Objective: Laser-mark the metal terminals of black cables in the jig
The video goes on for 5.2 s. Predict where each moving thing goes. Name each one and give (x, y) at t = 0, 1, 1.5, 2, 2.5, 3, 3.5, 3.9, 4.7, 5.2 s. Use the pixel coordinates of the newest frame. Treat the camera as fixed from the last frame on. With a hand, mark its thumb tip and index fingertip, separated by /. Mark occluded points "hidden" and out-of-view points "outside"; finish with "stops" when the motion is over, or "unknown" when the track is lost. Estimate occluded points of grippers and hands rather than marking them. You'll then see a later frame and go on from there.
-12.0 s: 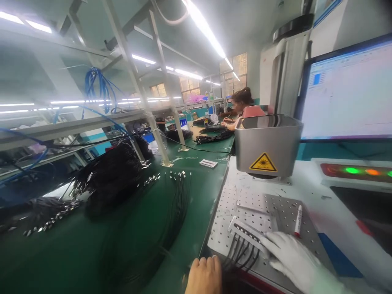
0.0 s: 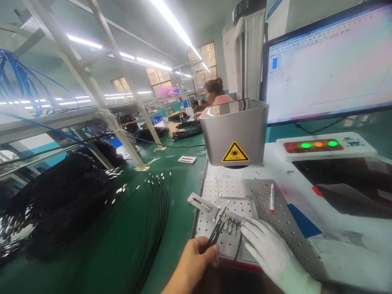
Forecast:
bunch of black cables with metal terminals: (214, 235) (229, 229) (233, 232) (229, 235) (225, 238) (222, 239) (226, 241) (226, 243) (223, 245) (225, 248)
left hand: (225, 245)/(216, 260) (230, 240)/(227, 241) (233, 246)/(230, 247) unknown
right hand: (249, 239)/(240, 230) (251, 242)/(240, 234) (252, 242)/(240, 233) (251, 244)/(238, 232) (250, 243)/(237, 233) (249, 245)/(236, 235) (251, 243)/(236, 233) (250, 238)/(234, 231) stops

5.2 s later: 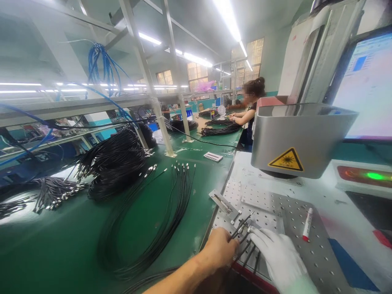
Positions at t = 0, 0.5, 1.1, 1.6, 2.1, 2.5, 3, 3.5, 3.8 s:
left hand: (236, 242)/(230, 251) (234, 239)/(230, 248) (228, 231)/(224, 231) (234, 236)/(233, 227) (234, 236)/(236, 227) (231, 227)/(233, 223) (220, 260)/(222, 246) (225, 255)/(224, 253) (237, 253)/(237, 241)
right hand: (267, 246)/(250, 235) (265, 244)/(247, 232) (265, 243)/(246, 231) (262, 243)/(246, 231) (263, 243)/(246, 230) (259, 240)/(244, 227) (259, 240)/(242, 228) (256, 236)/(239, 226) (251, 228)/(239, 226)

